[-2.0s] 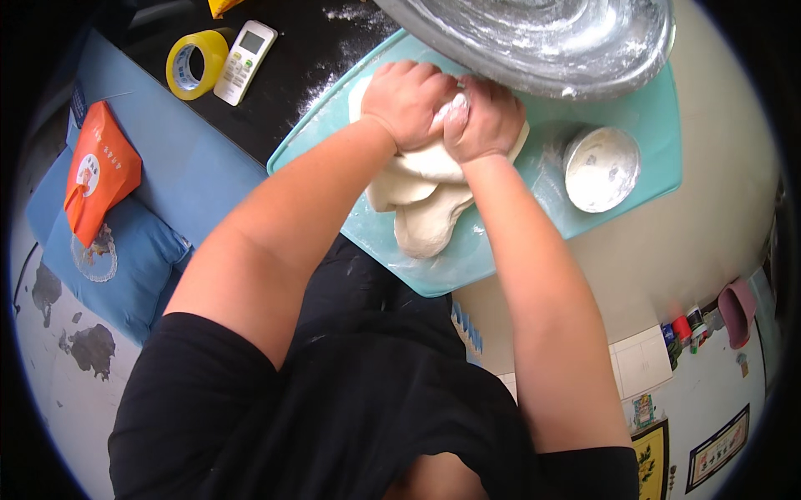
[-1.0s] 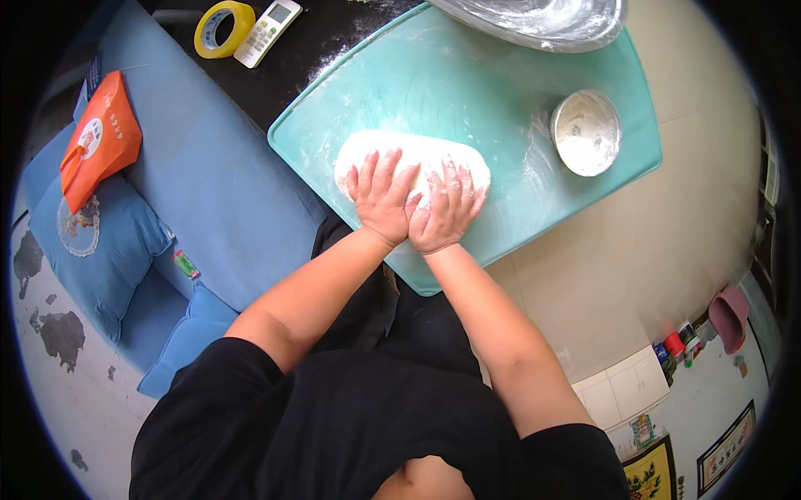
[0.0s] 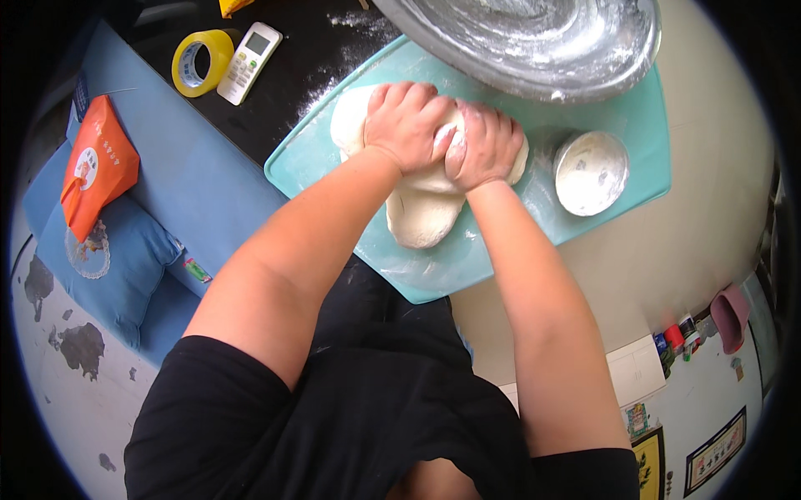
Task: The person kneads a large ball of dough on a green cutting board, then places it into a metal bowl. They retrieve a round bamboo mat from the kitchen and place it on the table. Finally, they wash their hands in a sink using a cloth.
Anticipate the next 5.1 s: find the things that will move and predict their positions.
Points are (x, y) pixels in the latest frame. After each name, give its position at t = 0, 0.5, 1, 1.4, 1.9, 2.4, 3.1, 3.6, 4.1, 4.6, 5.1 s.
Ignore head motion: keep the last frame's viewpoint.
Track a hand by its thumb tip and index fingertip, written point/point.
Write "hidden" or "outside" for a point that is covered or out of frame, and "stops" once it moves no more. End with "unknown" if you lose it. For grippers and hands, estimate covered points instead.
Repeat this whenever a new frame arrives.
large white dough: (427, 157) (416, 201) (403, 222) (401, 218) (396, 216) (397, 216) (409, 194) (427, 172) (407, 233) (423, 217) (425, 231)
left hand: (450, 129)/(449, 103) (416, 240)/(421, 225) (378, 158)/(377, 151) (395, 115)/(395, 108) (349, 75)/(343, 76) (327, 144)/(325, 134) (419, 179)/(428, 162) (446, 114)/(436, 107) (409, 261)/(414, 239) (406, 212)/(408, 181) (390, 285)/(385, 245)
right hand: (451, 134)/(460, 104) (440, 233)/(451, 215) (403, 229)/(422, 200) (400, 230)/(421, 198) (403, 230)/(419, 196) (404, 228)/(420, 194) (434, 177)/(441, 149) (464, 116)/(466, 119) (409, 262)/(426, 235) (452, 216)/(471, 191) (501, 214)/(477, 200)

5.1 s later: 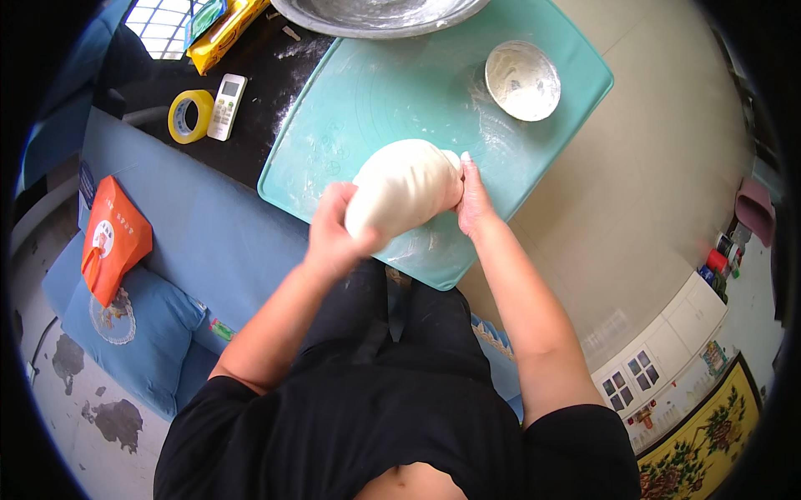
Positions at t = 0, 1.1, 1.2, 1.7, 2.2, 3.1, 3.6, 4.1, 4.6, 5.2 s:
large white dough: (403, 187) (427, 191) (425, 189) (418, 166) (428, 213) (414, 157) (418, 206) (410, 152) (407, 129) (410, 199)
left hand: (379, 231)/(365, 198) (424, 201)/(408, 176) (427, 174)/(412, 152) (428, 108)/(412, 97) (425, 185)/(417, 166) (409, 92)/(404, 85) (421, 228)/(414, 204) (417, 164)/(411, 138) (416, 89)/(409, 71) (415, 210)/(405, 186)
right hand: (468, 156)/(447, 161) (430, 199)/(435, 175) (432, 171)/(436, 148) (437, 105)/(443, 97) (439, 180)/(451, 172) (425, 92)/(430, 88) (421, 230)/(428, 200) (418, 164)/(421, 134) (412, 89)/(420, 72) (419, 210)/(426, 182)

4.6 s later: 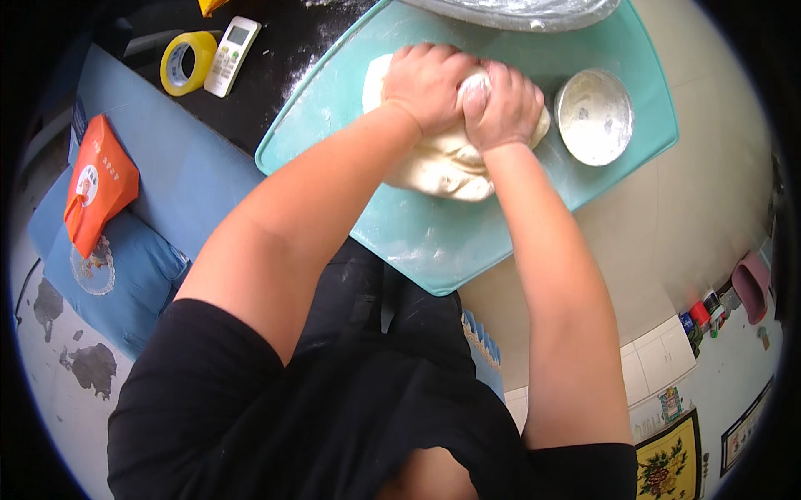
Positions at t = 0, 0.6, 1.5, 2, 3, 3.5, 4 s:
large white dough: (448, 130) (431, 213) (439, 157) (418, 184) (434, 184) (438, 176) (423, 209)
small floury metal bowl: (595, 116) (595, 116) (595, 116) (595, 116) (622, 90) stops
left hand: (473, 86)/(470, 60) (433, 226)/(429, 197) (401, 83)/(398, 67) (383, 199)/(369, 180) (470, 154)/(472, 138) (498, 141)/(486, 121) (411, 152)/(401, 135)
right hand: (468, 86)/(483, 66) (438, 228)/(453, 198) (480, 115)/(479, 106) (440, 239)/(464, 195) (609, 126)/(596, 118) (529, 119)/(514, 91) (442, 182)/(435, 164)

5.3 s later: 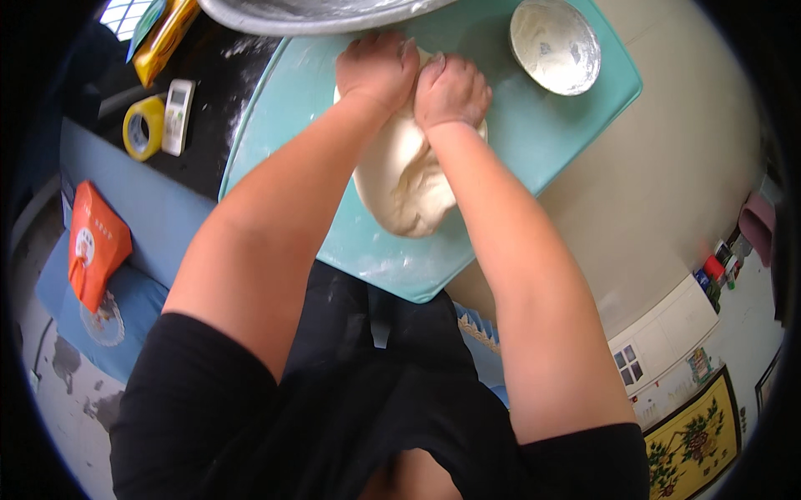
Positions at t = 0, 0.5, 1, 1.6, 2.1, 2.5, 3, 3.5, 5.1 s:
large white dough: (408, 150) (416, 202) (420, 160) (422, 116) (411, 208) (407, 181) (414, 140) (401, 201) (387, 222)
left hand: (408, 47)/(397, 42) (406, 237)/(401, 208) (414, 141)/(414, 110) (421, 47)/(413, 31) (406, 188)/(395, 172) (407, 190)/(402, 162) (425, 71)/(420, 62) (391, 201)/(378, 179) (362, 234)/(341, 209)
right hand: (435, 66)/(443, 71) (421, 237)/(437, 212) (430, 140)/(451, 110) (445, 56)/(460, 58) (433, 231)/(447, 232) (414, 196)/(427, 165) (440, 78)/(446, 81) (419, 212)/(434, 202) (409, 256)/(432, 235)

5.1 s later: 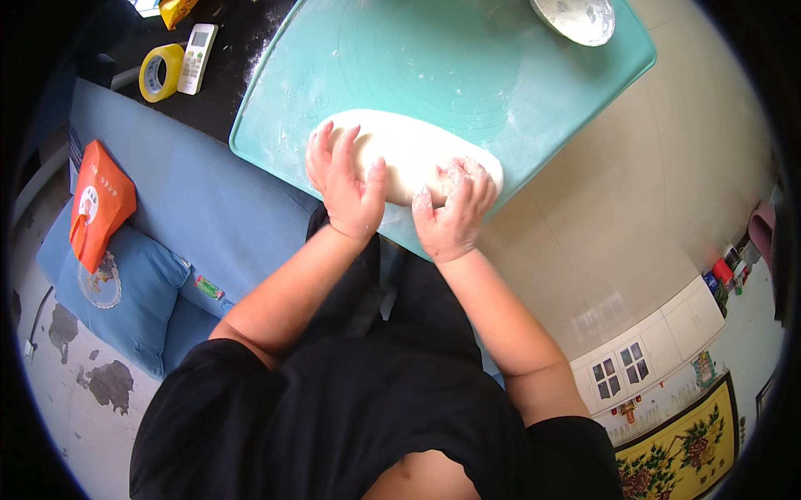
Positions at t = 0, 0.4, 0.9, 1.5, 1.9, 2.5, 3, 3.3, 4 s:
large white dough: (405, 157) (412, 132) (419, 86) (419, 108) (420, 101) (400, 113) (412, 139) (421, 141) (414, 116)
left hand: (380, 157)/(359, 131) (380, 101)/(362, 82) (316, 25)/(320, 10) (406, 181)/(399, 157) (388, 209)/(389, 208) (359, 53)/(387, 54) (406, 134)/(394, 96) (425, 160)/(416, 131) (412, 45)/(387, 15)
right hand: (430, 183)/(456, 160) (415, 143)/(435, 106) (477, 39)/(477, 37) (402, 196)/(394, 168) (443, 166)/(439, 144) (413, 175)/(426, 143) (423, 102)/(423, 78) (433, 143)/(449, 115) (444, 67)/(455, 51)

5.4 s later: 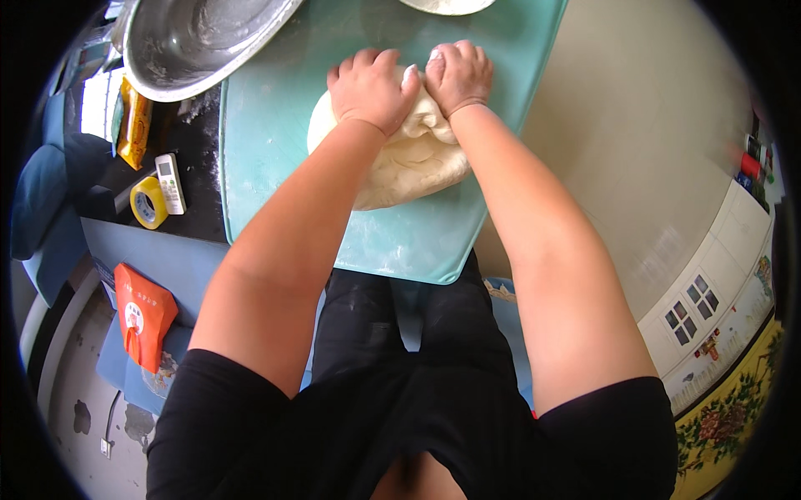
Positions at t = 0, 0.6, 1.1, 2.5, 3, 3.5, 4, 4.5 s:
large white dough: (394, 144) (394, 202) (383, 154) (401, 209) (288, 71) outside stops
left hand: (409, 75)/(395, 66) (394, 231)/(383, 201) (371, 114)/(371, 91) (336, 211)/(322, 195) (168, 148)/(180, 118) (254, 158)/(261, 149) (295, 286)/(307, 287) (643, 291)/(665, 290)
right hand: (431, 61)/(435, 59) (402, 230)/(406, 195) (385, 115)/(383, 90) (450, 191)/(471, 166) (341, 12)/outside (305, 40)/(316, 15) (490, 174)/(494, 174) (668, 290)/(664, 284)

